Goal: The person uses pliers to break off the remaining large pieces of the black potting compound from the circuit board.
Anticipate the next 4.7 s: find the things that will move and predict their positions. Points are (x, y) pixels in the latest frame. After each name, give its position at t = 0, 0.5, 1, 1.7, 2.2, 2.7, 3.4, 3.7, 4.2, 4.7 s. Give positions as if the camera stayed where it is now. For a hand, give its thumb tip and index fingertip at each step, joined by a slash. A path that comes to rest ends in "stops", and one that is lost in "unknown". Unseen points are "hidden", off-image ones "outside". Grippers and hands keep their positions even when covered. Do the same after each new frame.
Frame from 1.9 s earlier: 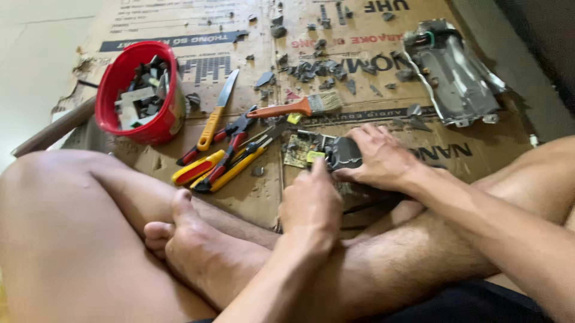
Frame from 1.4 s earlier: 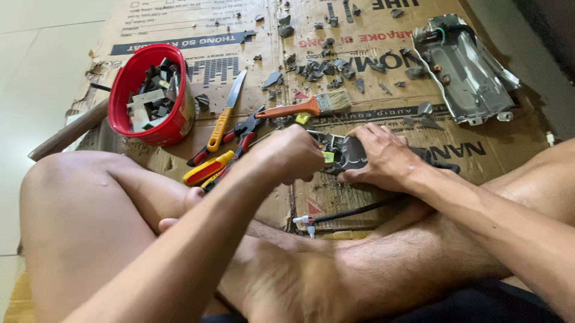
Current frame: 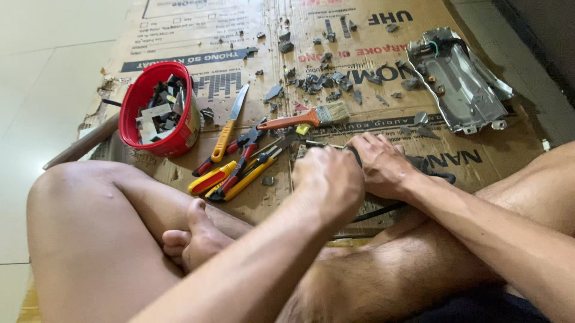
circuit board in dark potting compound: (361, 161) (357, 164) (355, 165) (360, 166) (361, 162) (359, 167) (356, 163) (359, 159) (347, 154) (356, 160)
orange-handled screwdriver: hidden (330, 186) (328, 201) (324, 193) (322, 191) (317, 192) hidden hidden hidden hidden
left hand: (346, 172)/(334, 182) (326, 190)/(329, 190) (329, 206)/(331, 211) (320, 196)/(321, 201) (315, 195)/(318, 202) (313, 197)/(314, 197) (320, 174)/(316, 181) (333, 145)/(331, 157) (362, 178)/(352, 187) (318, 197)/(333, 180)
right hand: (357, 174)/(348, 145) (345, 186)/(348, 145) (342, 182)/(340, 166) (337, 173)/(332, 172) (336, 173)/(335, 172) (366, 134)/(386, 90) (350, 182)/(355, 143) (351, 187)/(355, 151) (349, 178)/(353, 154) (351, 180)/(354, 141)

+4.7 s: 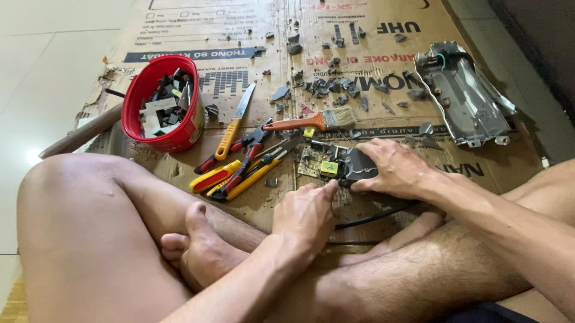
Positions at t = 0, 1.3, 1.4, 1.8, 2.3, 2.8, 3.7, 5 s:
orange-handled screwdriver: hidden (344, 188) (341, 193) (341, 188) (341, 180) (326, 181) hidden hidden
left hand: (322, 203)/(337, 186) (357, 210)/(351, 214) (346, 213)/(345, 220) (327, 216)/(335, 201) (326, 210)/(337, 189) (316, 197)/(322, 184) (336, 153)/(328, 161) (319, 167)/(316, 177)
right hand: (354, 187)/(359, 148) (351, 187)/(357, 154) (352, 189)/(358, 153) (350, 184)/(360, 147) (354, 182)/(360, 146) (352, 173)/(367, 145) (356, 192)/(362, 153) (353, 187)/(361, 152)

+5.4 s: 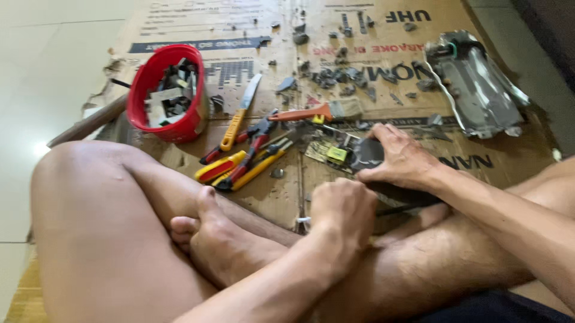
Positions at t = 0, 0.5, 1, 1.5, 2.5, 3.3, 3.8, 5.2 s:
circuit board in dark potting compound: (368, 155) (371, 155) (370, 155) (380, 148) (367, 162) (374, 154) (369, 155) (368, 155)
orange-handled screwdriver: hidden (327, 169) (326, 176) (325, 183) (306, 194) (306, 194) (306, 194) hidden
yellow-handled knife: (241, 112) (241, 112) (241, 112) (241, 112) (241, 112) (245, 104) (315, 144) (319, 150)
left hand: (360, 204)/(357, 210) (313, 183)/(320, 184) (317, 187)/(323, 190) (321, 192)/(317, 199) (298, 167)/(294, 170) (248, 116)/(240, 108) (320, 144)/(314, 165) (320, 149)/(319, 170)
right hand: (357, 179)/(368, 141) (357, 179)/(369, 141) (356, 177)/(368, 142) (362, 149)/(368, 140) (352, 159)/(360, 145) (369, 158)/(386, 161) (366, 154)/(384, 156) (362, 151)/(384, 157)

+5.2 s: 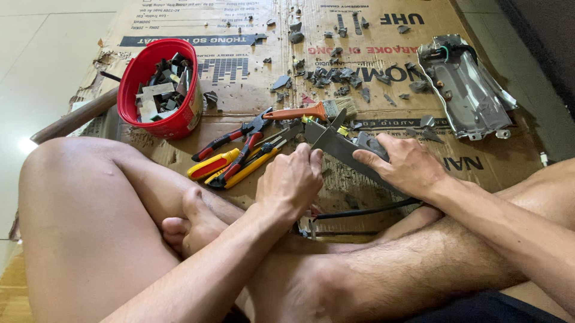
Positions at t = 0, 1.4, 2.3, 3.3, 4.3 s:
yellow-handled knife: (313, 149) (315, 151) (315, 146) (296, 139) (305, 144)
left hand: (314, 147)/(313, 169) (318, 152)/(314, 169) (321, 148)/(314, 167) (299, 136)/(296, 157) (312, 142)/(313, 168)
right hand: (356, 150)/(377, 157) (352, 149)/(378, 160) (357, 141)/(383, 158) (346, 175)/(375, 168) (347, 178)/(373, 171)

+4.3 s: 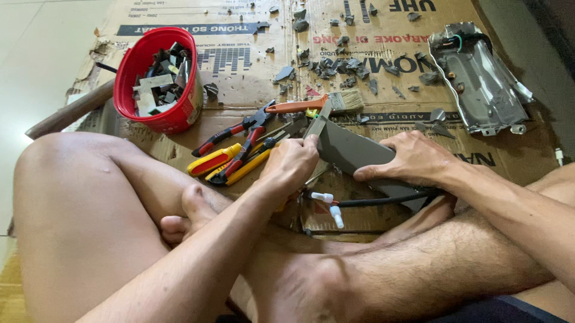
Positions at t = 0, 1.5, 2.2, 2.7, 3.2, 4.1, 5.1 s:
yellow-handled knife: (309, 139) (337, 158) (315, 148) (312, 145) (321, 147) (326, 148) (331, 139)
left hand: (317, 137)/(317, 163) (342, 151)/(345, 179) (315, 145)/(313, 160) (309, 142)/(305, 159) (319, 145)/(313, 160) (331, 147)/(320, 164) (332, 132)/(333, 162)
right hand: (352, 175)/(380, 167) (356, 171)/(384, 170) (378, 133)/(371, 137) (339, 129)/(360, 143) (363, 167)/(390, 166) (363, 169)/(393, 167) (362, 146)/(372, 141)

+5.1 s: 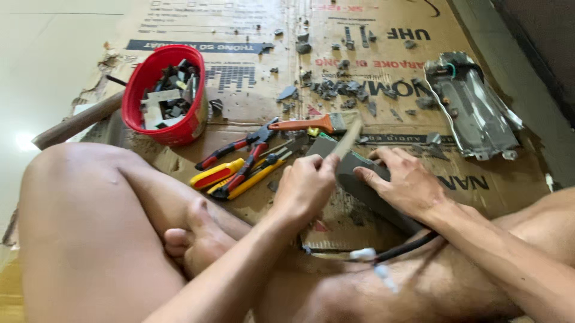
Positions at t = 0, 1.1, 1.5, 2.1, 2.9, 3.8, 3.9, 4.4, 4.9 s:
circuit board in dark potting compound: (363, 176) (365, 180) (363, 177) (362, 177) (366, 175) (367, 179) (366, 177) (375, 179) (372, 164)
yellow-handled knife: (332, 159) (327, 160) (335, 168) (329, 164) (335, 161) (318, 154) (322, 152) (318, 144) (323, 142)
left hand: (333, 152)/(333, 181) (330, 158)/(317, 172) (334, 165)/(324, 181) (330, 158)/(321, 176) (332, 157)/(323, 175) (324, 151)/(313, 166) (322, 151)/(312, 170) (317, 145)/(313, 163) (328, 142)/(321, 158)
right hand: (361, 166)/(370, 161) (350, 182)/(373, 184) (347, 177)/(373, 186) (345, 181)/(373, 188) (346, 177)/(373, 186) (360, 212)/(382, 181) (360, 209)/(383, 180) (389, 202)/(386, 177) (374, 180)/(375, 149)

